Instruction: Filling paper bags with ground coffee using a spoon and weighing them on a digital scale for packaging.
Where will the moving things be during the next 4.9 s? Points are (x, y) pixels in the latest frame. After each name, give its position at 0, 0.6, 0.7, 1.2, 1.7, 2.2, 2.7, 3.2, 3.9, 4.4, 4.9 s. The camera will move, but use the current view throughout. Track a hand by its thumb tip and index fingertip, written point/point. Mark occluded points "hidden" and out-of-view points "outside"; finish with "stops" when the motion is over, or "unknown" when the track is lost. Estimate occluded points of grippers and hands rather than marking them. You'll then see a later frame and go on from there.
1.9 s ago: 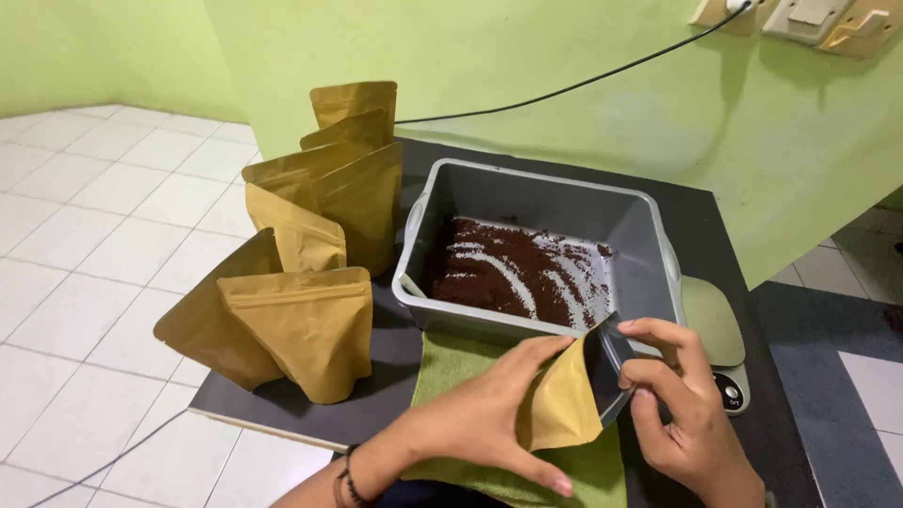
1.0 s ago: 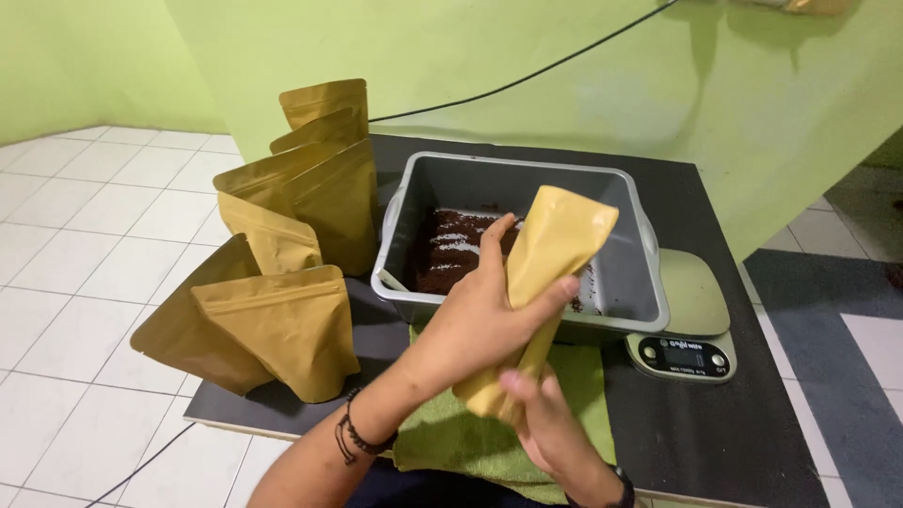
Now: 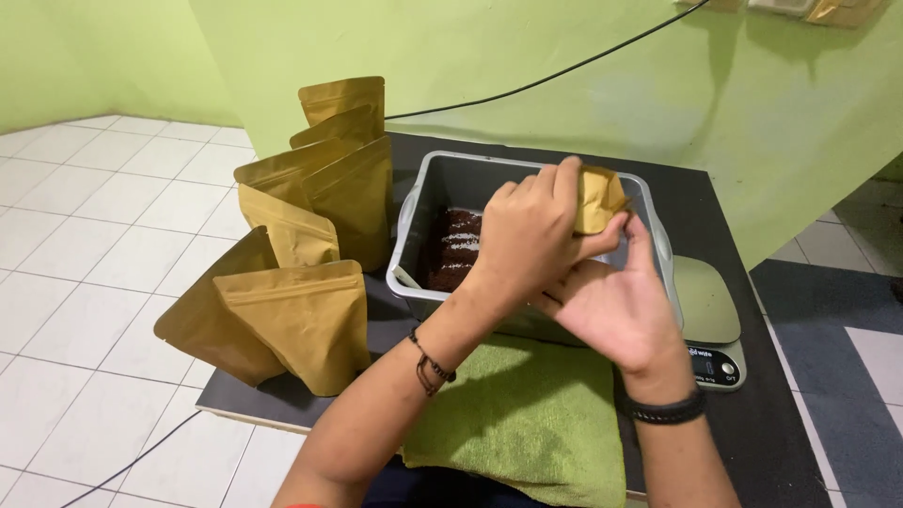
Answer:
kraft paper pouch: (590, 212) (618, 214) (622, 212) (628, 195) (628, 192) (618, 194) (614, 198) (621, 193) (618, 200) (598, 193) (625, 182)
left hand: (624, 221)/(570, 168) (675, 207)/(634, 138) (681, 214)/(638, 125) (603, 173)/(624, 146) (602, 174)/(606, 142) (567, 164)/(566, 170) (518, 158)/(503, 129) (542, 169)/(535, 133) (593, 198)/(591, 156) (559, 180)/(570, 154) (519, 213)/(512, 183)
right hand: (630, 214)/(547, 226) (678, 200)/(676, 182) (682, 195)/(678, 187) (686, 181)/(690, 180) (695, 176)/(696, 175) (688, 180)/(689, 181) (686, 188)/(679, 182) (685, 189)/(679, 182) (669, 189)/(664, 183) (629, 205)/(620, 185) (649, 200)/(641, 187)

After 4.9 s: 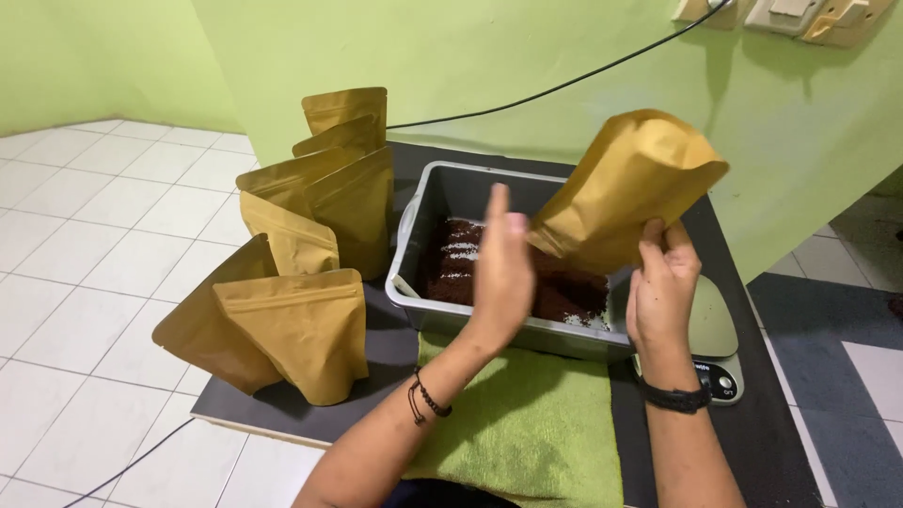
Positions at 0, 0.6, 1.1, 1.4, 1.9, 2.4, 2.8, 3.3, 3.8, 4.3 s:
kraft paper pouch: (624, 193) (603, 213) (597, 229) (597, 239) (601, 229) (604, 230) (601, 224) (571, 210) (521, 281) (499, 435)
left hand: (518, 222)/(511, 192) (556, 198)/(552, 167) (555, 213)/(555, 203) (567, 221)/(569, 210) (556, 208)/(554, 196) (550, 210)/(549, 200) (577, 213)/(586, 182) (537, 209)/(544, 192) (467, 326)/(453, 310) (431, 489)/(395, 403)
right hand: (648, 211)/(639, 198) (630, 218)/(619, 249) (672, 217)/(668, 212) (646, 218)/(646, 213) (670, 214)/(668, 213) (677, 211)/(677, 214) (650, 206)/(664, 181) (602, 235)/(617, 176) (532, 381)/(602, 247) outside/(518, 395)

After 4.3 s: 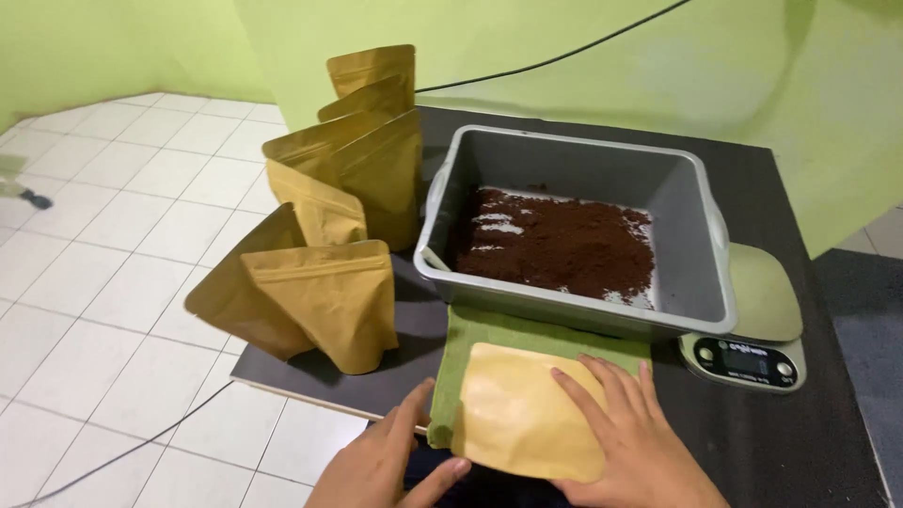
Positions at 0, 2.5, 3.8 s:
kraft paper pouch: (533, 412) (557, 407) (557, 407)
kraft paper pouch: (372, 72) hidden (588, 405)
right hand: (554, 488)/(555, 374) (591, 455)/(667, 393) (545, 458)/(606, 395)

